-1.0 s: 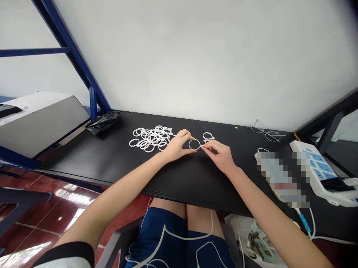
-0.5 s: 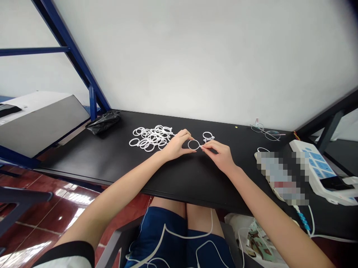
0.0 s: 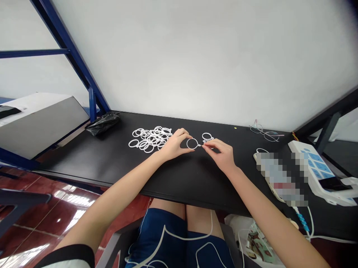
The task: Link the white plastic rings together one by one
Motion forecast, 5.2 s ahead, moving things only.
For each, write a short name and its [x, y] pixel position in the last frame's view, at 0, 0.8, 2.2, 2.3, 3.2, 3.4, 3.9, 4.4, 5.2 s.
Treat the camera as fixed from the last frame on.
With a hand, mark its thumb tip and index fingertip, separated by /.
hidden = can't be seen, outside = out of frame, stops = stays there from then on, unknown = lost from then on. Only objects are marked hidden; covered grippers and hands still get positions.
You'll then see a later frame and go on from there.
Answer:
white plastic ring: [192, 144] [177, 133] stops
white plastic ring: [208, 141] [208, 141] [208, 144] [206, 144] [202, 151] [201, 147] [199, 142] stops
left hand: [194, 149]/[193, 140] [178, 136]/[178, 129] [191, 147]/[193, 146] [190, 147]/[192, 146] [197, 155]/[197, 152] [198, 153]/[197, 152] [198, 149]/[194, 153] [199, 153]/[193, 155] [192, 150]/[200, 137]
right hand: [205, 146]/[203, 147] [212, 140]/[208, 141] [207, 146]/[210, 146] [206, 147]/[208, 147] [205, 146]/[202, 144] [203, 149]/[201, 144] [200, 151]/[199, 148] [197, 154]/[196, 151] [202, 145]/[198, 145]

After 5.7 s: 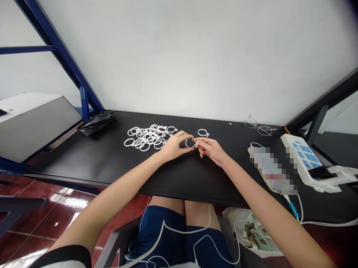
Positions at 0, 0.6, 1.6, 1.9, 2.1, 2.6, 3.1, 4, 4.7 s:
white plastic ring: [191, 143] [189, 141] [188, 142] [188, 143] [188, 143] [188, 140] [187, 139] [185, 137] [179, 134]
left hand: [193, 148]/[194, 138] [191, 147]/[194, 137] [190, 148]/[191, 138] [191, 148]/[191, 139] [190, 149]/[191, 140] [190, 146]/[193, 136] [189, 145]/[191, 134] [188, 143]/[188, 134] [181, 138]/[181, 132]
right hand: [197, 141]/[193, 140] [196, 144]/[195, 144] [198, 145]/[194, 145] [198, 146]/[194, 146] [198, 146]/[194, 147] [199, 144]/[195, 144] [202, 141]/[199, 138] [205, 140]/[208, 131] [209, 139]/[208, 140]

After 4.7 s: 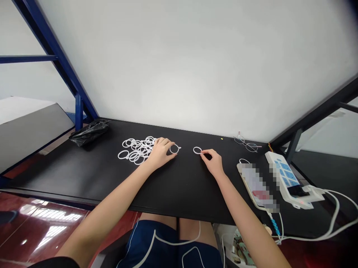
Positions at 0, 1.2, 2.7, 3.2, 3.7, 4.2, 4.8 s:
white plastic ring: [174, 149] [171, 155] [167, 157] stops
white plastic ring: [197, 150] [197, 151] [188, 157] [187, 157] [185, 154] [184, 154] [186, 160]
left hand: [176, 152]/[176, 146] [177, 152]/[176, 149] [190, 163]/[194, 150] [191, 164]/[192, 147] [190, 158]/[190, 154] [189, 153]/[186, 159] [184, 150]/[186, 162]
right hand: [202, 153]/[201, 154] [200, 154]/[202, 154] [192, 153]/[193, 156] [193, 151]/[193, 155] [193, 154]/[191, 155] [190, 156]/[190, 162] [192, 159]/[192, 168]

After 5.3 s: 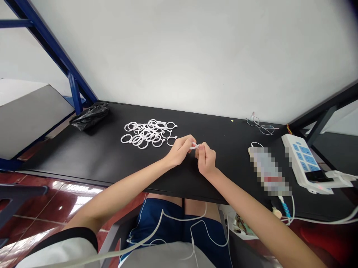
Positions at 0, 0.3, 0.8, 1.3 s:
white plastic ring: [194, 147] [190, 144] [148, 131] hidden
left hand: [193, 138]/[193, 148] [192, 133]/[191, 145] [157, 133]/[153, 128] [143, 137]/[137, 116]
right hand: [200, 146]/[199, 156] [197, 144]/[196, 154] [200, 140]/[198, 151] [153, 142]/[164, 117]

